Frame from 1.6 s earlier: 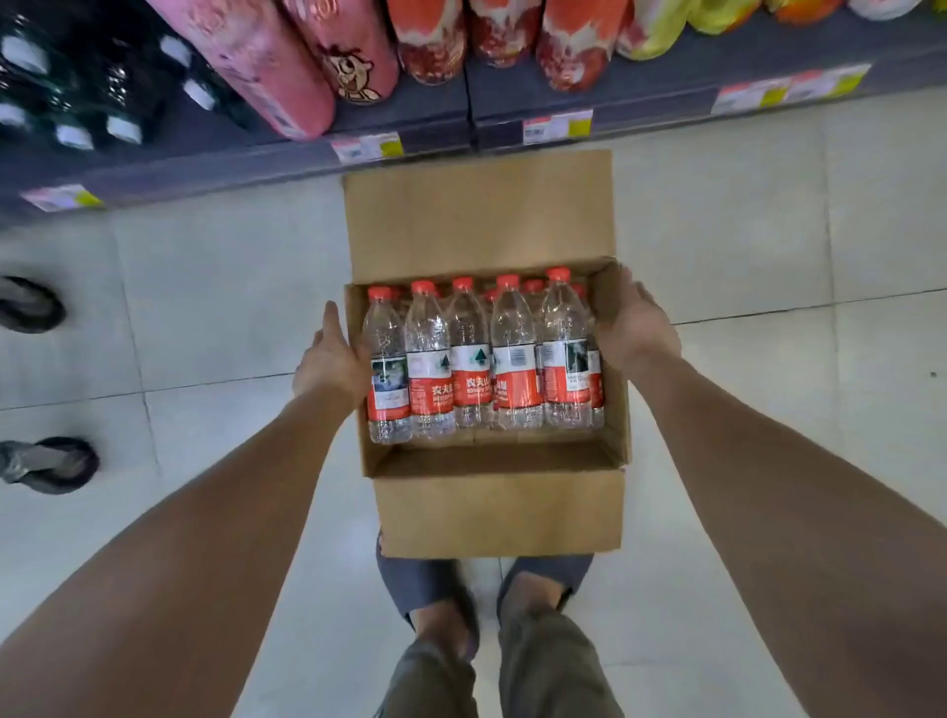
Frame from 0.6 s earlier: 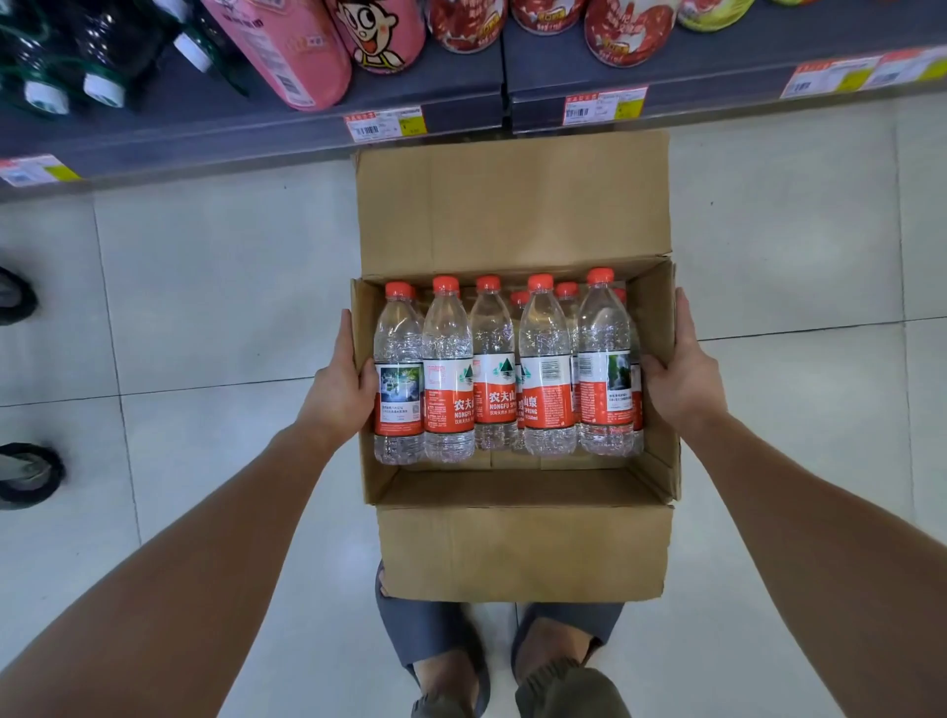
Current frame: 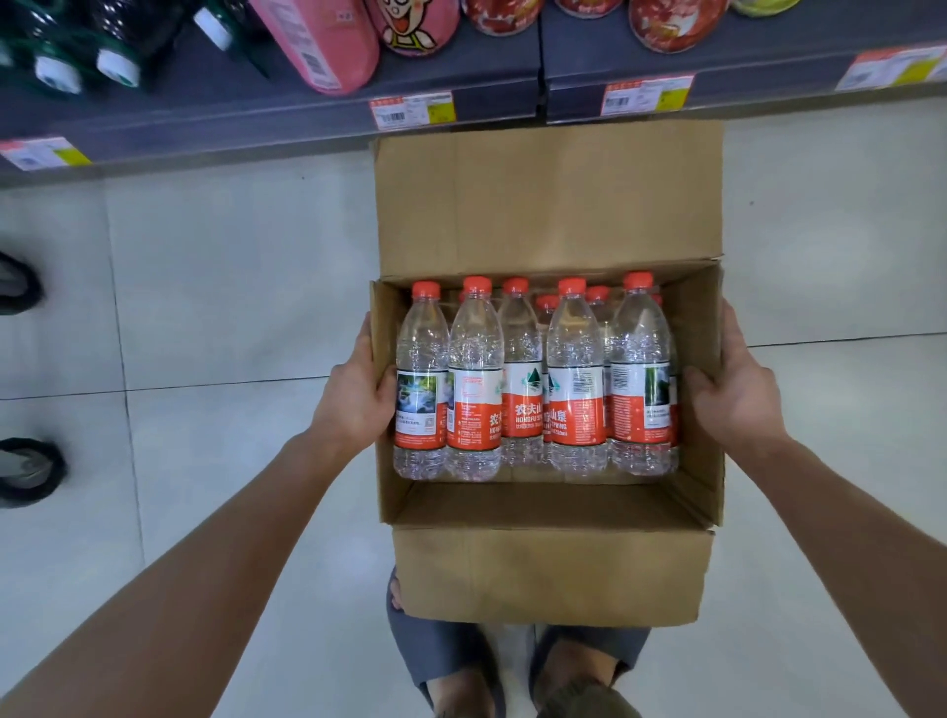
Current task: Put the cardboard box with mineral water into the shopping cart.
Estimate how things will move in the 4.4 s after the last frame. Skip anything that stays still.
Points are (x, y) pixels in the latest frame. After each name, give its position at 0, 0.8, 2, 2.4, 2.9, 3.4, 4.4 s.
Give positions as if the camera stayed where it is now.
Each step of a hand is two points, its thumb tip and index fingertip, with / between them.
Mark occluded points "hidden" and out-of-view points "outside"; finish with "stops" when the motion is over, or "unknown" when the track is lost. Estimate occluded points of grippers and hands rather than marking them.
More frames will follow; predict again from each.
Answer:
open cardboard box: (547, 388) (513, 444) hidden hidden hidden hidden hidden
left hand: (389, 367)/(367, 312) (81, 430)/(36, 289) unknown
right hand: (694, 371)/(724, 296) (943, 347)/outside unknown

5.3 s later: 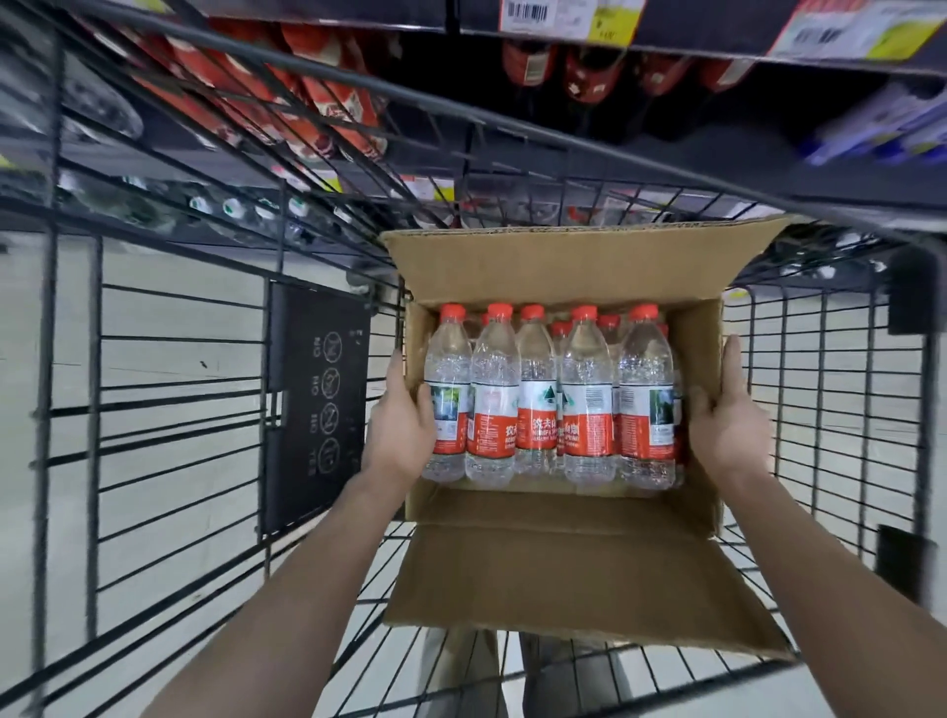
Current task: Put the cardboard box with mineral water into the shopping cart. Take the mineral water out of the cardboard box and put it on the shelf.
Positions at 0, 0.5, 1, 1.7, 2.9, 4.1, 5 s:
red-capped water bottle: (587, 397) (587, 397) (587, 397) (569, 400) (212, 370) hidden hidden
left hand: (423, 384)/(396, 347) (481, 371)/(451, 337) (591, 350)/(558, 303) (628, 379)/(567, 336) unknown
right hand: (698, 388)/(740, 339) (674, 371)/(733, 319) (616, 362)/(654, 339) (613, 372)/(650, 336) unknown

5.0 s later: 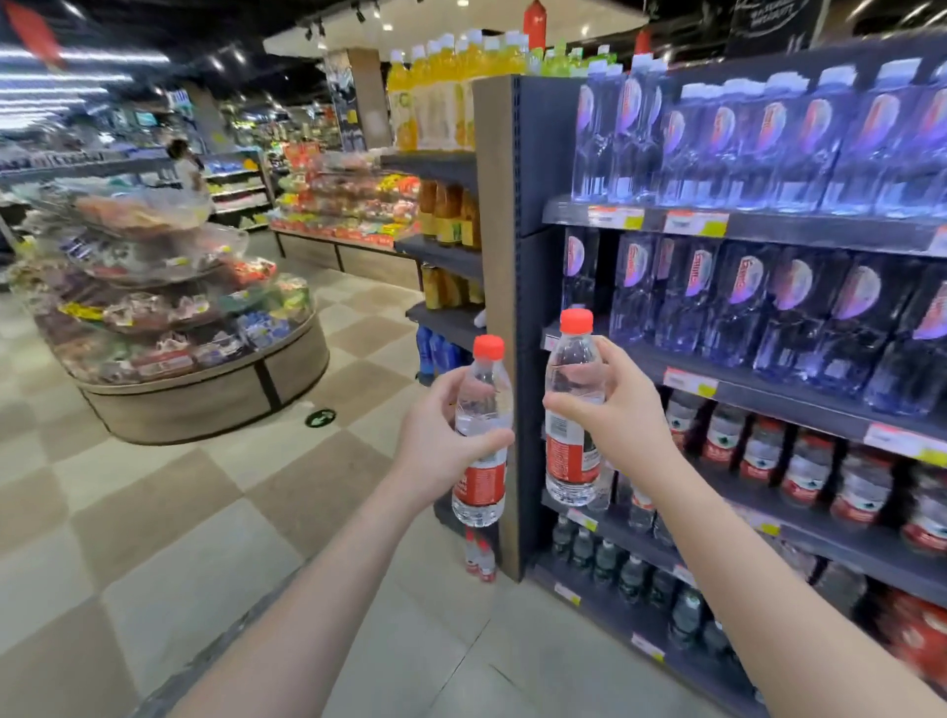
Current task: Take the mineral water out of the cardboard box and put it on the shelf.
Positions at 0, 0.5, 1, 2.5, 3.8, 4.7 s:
red-capped water bottle: (574, 410) (533, 353) (533, 376) (571, 400) (582, 375) (585, 371)
red-capped water bottle: (482, 432) (476, 354) (495, 371) (529, 437) stops
left hand: (509, 435)/(484, 379) (496, 367)/(486, 327) (512, 380)/(510, 348) (538, 436)/(539, 408) stops
right hand: (546, 395)/(577, 334) (517, 347)/(539, 312) (521, 368)/(542, 347) (560, 390)/(575, 374) (572, 378)/(597, 349) (576, 381)/(610, 356)

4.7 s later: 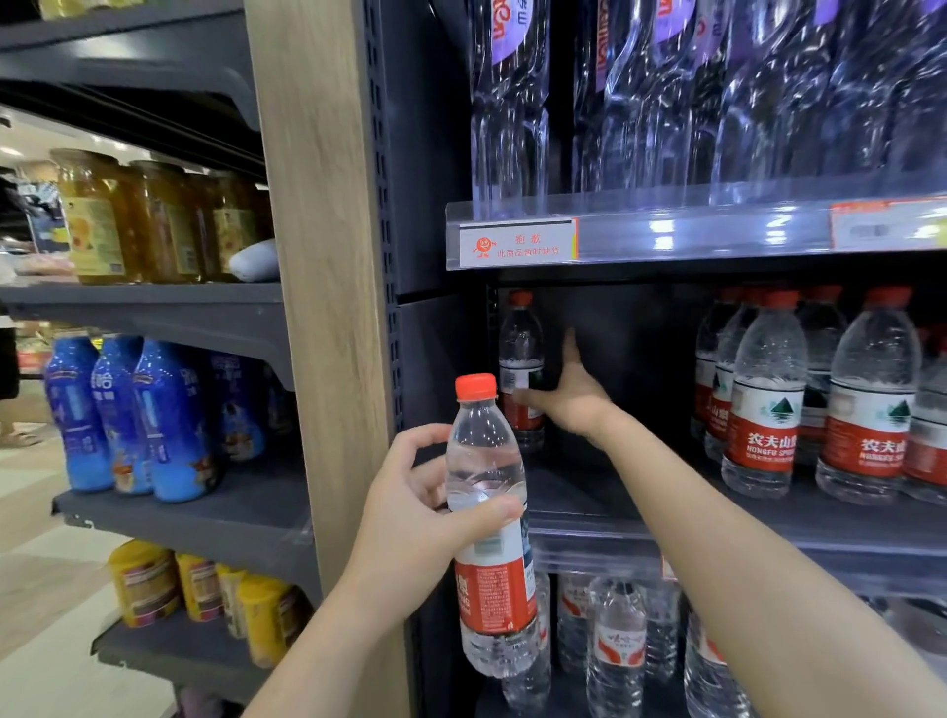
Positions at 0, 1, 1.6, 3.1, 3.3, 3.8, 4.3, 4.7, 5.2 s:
red-capped water bottle: (490, 527) (523, 407) (520, 399) (525, 385) (525, 385) (525, 385) (525, 385) (525, 385) hidden
left hand: (522, 513)/(467, 435) (518, 407)/(496, 352) (512, 409)/(489, 356) (527, 431)/(495, 378) (532, 444)/(511, 407) (573, 423)/(539, 375) unknown
right hand: (512, 393)/(562, 332) (503, 429)/(520, 360) (505, 417)/(545, 347) (555, 433)/(581, 376) (585, 433)/(590, 378) (660, 439)/(642, 388) unknown

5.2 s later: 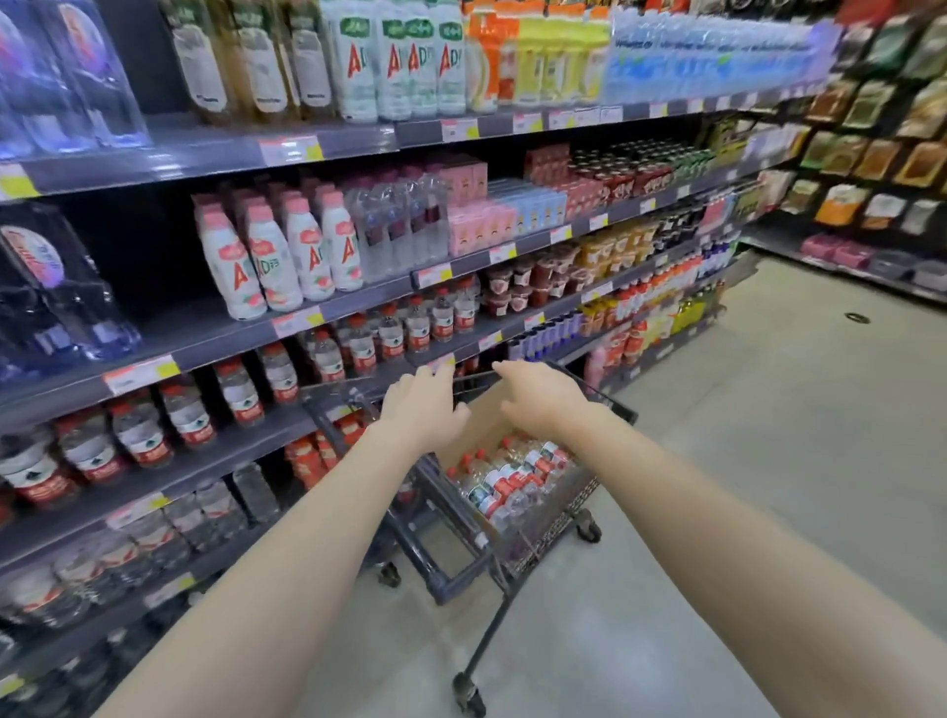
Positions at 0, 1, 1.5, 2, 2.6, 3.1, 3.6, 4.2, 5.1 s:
red-capped water bottle: hidden (507, 479) (507, 479) (507, 479) (512, 471) (515, 438) (487, 371) (406, 347) outside
red-capped water bottle: hidden (492, 494) (492, 494) (492, 494) (494, 483) (495, 456) (460, 399) (339, 407) hidden
left hand: (466, 402)/(450, 361) (493, 401)/(475, 406) (485, 445)/(464, 451) (502, 465)/(464, 472) (505, 463)/(473, 462) (511, 438)/(481, 430) (479, 384)/(442, 372) (371, 387)/(293, 366) unknown
right hand: (509, 394)/(493, 355) (528, 382)/(527, 385) (500, 429)/(503, 430) (494, 470)/(503, 469) (499, 467)/(498, 457) (509, 436)/(501, 423) (480, 373)/(465, 354) (387, 354)/(361, 314) outside

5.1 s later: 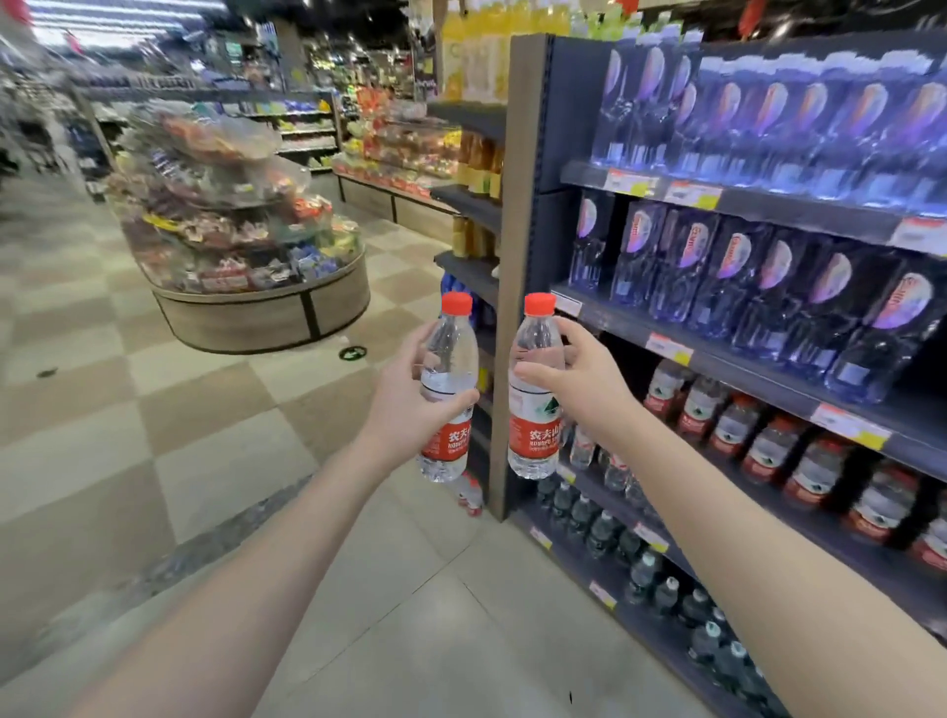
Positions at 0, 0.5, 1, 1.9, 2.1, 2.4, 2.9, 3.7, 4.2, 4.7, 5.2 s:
red-capped water bottle: (536, 388) (460, 279) (479, 275) (536, 376) (541, 393) (548, 385) (572, 362) (594, 355) (605, 347) (609, 344) (573, 350)
red-capped water bottle: (448, 389) (404, 290) (444, 284) (515, 378) (516, 390) (518, 386) (522, 379) (525, 381) (524, 379) (526, 374) (542, 356)
left hand: (477, 396)/(443, 325) (422, 301)/(407, 255) (459, 294)/(457, 259) (525, 384)/(526, 355) (526, 392)/(526, 364) (528, 388)/(530, 360) (532, 381)/(535, 353) (535, 387)/(539, 355) (534, 384)/(539, 354) (536, 377)/(539, 347) (554, 356)/(550, 335)
right hand: (516, 365)/(529, 323) (451, 272)/(466, 246) (479, 273)/(496, 253) (536, 372)/(551, 352) (544, 384)/(554, 368) (551, 374)/(559, 361) (572, 348)/(587, 335) (586, 357)/(614, 332) (594, 345)/(629, 323) (594, 345)/(633, 325) (544, 365)/(549, 343)

